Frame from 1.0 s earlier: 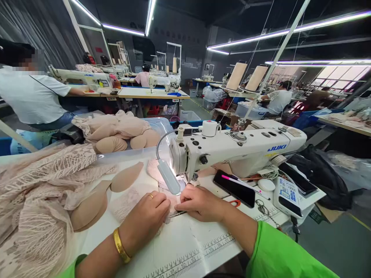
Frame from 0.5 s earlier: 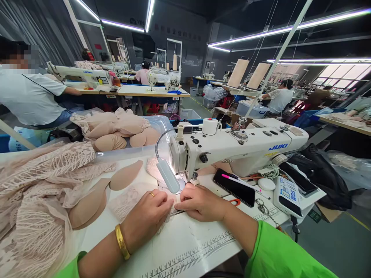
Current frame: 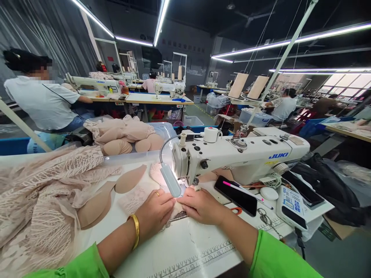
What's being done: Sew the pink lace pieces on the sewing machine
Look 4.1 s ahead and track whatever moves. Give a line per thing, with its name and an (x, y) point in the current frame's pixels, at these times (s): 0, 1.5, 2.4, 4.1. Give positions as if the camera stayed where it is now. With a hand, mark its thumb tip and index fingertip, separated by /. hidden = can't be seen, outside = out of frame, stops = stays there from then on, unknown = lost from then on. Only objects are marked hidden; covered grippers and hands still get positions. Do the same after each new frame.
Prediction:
pink lace-covered bra cup: (157, 201) (141, 229) outside (179, 221)
left hand: (172, 205)/(178, 205) outside/(174, 263) (151, 252)/(159, 244) (168, 234)/(165, 241)
right hand: (185, 205)/(183, 209) (161, 224)/(164, 201) (178, 268)/(184, 215) (187, 201)/(183, 208)

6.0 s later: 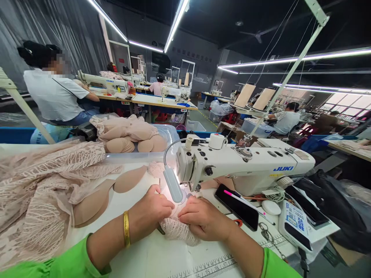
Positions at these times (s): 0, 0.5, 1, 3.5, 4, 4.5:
pink lace-covered bra cup: (176, 215) (179, 207) (178, 201) (164, 188) stops
left hand: (158, 211)/(160, 221) (172, 204)/(171, 215) (171, 203)/(173, 213) unknown
right hand: (190, 221)/(179, 229) (193, 205)/(184, 205) (194, 198)/(188, 197) (192, 199)/(187, 198) (194, 198)/(187, 195) (194, 209)/(188, 212)

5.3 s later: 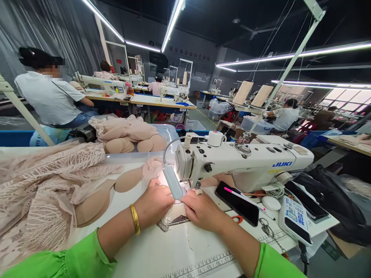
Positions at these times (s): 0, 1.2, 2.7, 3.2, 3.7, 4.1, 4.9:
pink lace-covered bra cup: (158, 184) (151, 200) outside hidden hidden hidden hidden
sheer pink lace piece: hidden hidden hidden hidden hidden (150, 244) (170, 216)
orange thread snips: (235, 219) (235, 219) (235, 219) (235, 219) (222, 213) (179, 248) (238, 231)
left hand: (169, 199)/(170, 207) (174, 202)/(176, 211) outside unknown

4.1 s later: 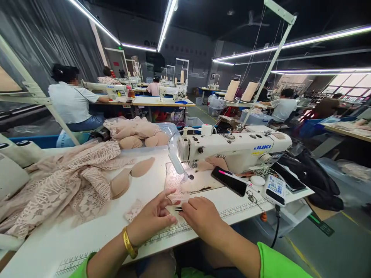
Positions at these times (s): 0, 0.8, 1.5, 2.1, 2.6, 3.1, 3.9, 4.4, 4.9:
sheer pink lace piece: (162, 204) (175, 189) (168, 211) (158, 206) (166, 203) (165, 202) (148, 178) (161, 181) (164, 182)
beige foam bra cup: (120, 184) (120, 184) (120, 184) (120, 184) (119, 182) (143, 192) (145, 181) (162, 184) (166, 184)
orange thread snips: (183, 209) (226, 195) stops
left hand: (179, 219)/(177, 190) (176, 210)/(178, 199) (170, 189)/(160, 206) (158, 182)/(150, 195) (125, 180)/(124, 183) (152, 178)/(148, 179) (155, 197)/(156, 204) (169, 187)/(169, 194) (171, 187)/(174, 191)
right hand: (180, 210)/(184, 214) (188, 194)/(187, 196) (179, 193)/(177, 200) (175, 178)/(176, 188) (174, 180)/(175, 187) (180, 175)/(175, 185) (174, 190)/(170, 194) (186, 186)/(180, 189) (187, 188)/(183, 192)

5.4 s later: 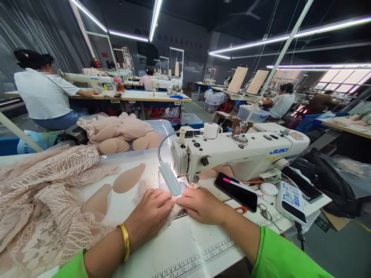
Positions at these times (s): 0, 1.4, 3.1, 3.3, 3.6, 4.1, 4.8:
sheer pink lace piece: (158, 197) (171, 199) (164, 265) (160, 249) (161, 255) (163, 251) (173, 257)
beige foam bra cup: (161, 201) (169, 198) outside (164, 269) (163, 277) (167, 273) outside
left hand: (167, 207)/(175, 207) (169, 193)/(171, 198) (156, 236)/(162, 228) (140, 229)/(154, 225) (153, 231)/(157, 226) (159, 238)/(156, 239) (165, 229)/(167, 223)
right hand: (187, 204)/(181, 209) (189, 198)/(187, 203) outside/(173, 248) (188, 275)/(185, 240) (184, 273)/(181, 238) (187, 257)/(183, 230) (193, 271)/(190, 221)

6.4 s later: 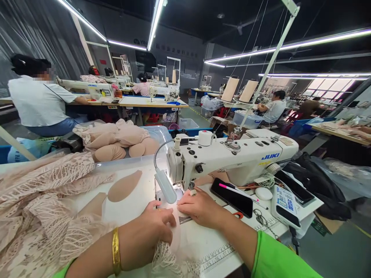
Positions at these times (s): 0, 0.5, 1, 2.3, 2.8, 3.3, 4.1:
sheer pink lace piece: (177, 243) (176, 238) (177, 240) (175, 226) (176, 214) (176, 206) (170, 206)
beige foam bra cup: (171, 228) (171, 223) (172, 223) (171, 215) (172, 208) (172, 201) (170, 206)
left hand: (158, 247)/(166, 253) (160, 235)/(166, 238) (157, 236)/(165, 242) unknown
right hand: (188, 206)/(181, 214) (186, 202)/(179, 207) (186, 201)/(180, 207) (187, 219)/(180, 229) (190, 205)/(182, 208) (190, 198)/(183, 195) (189, 201)/(189, 207)

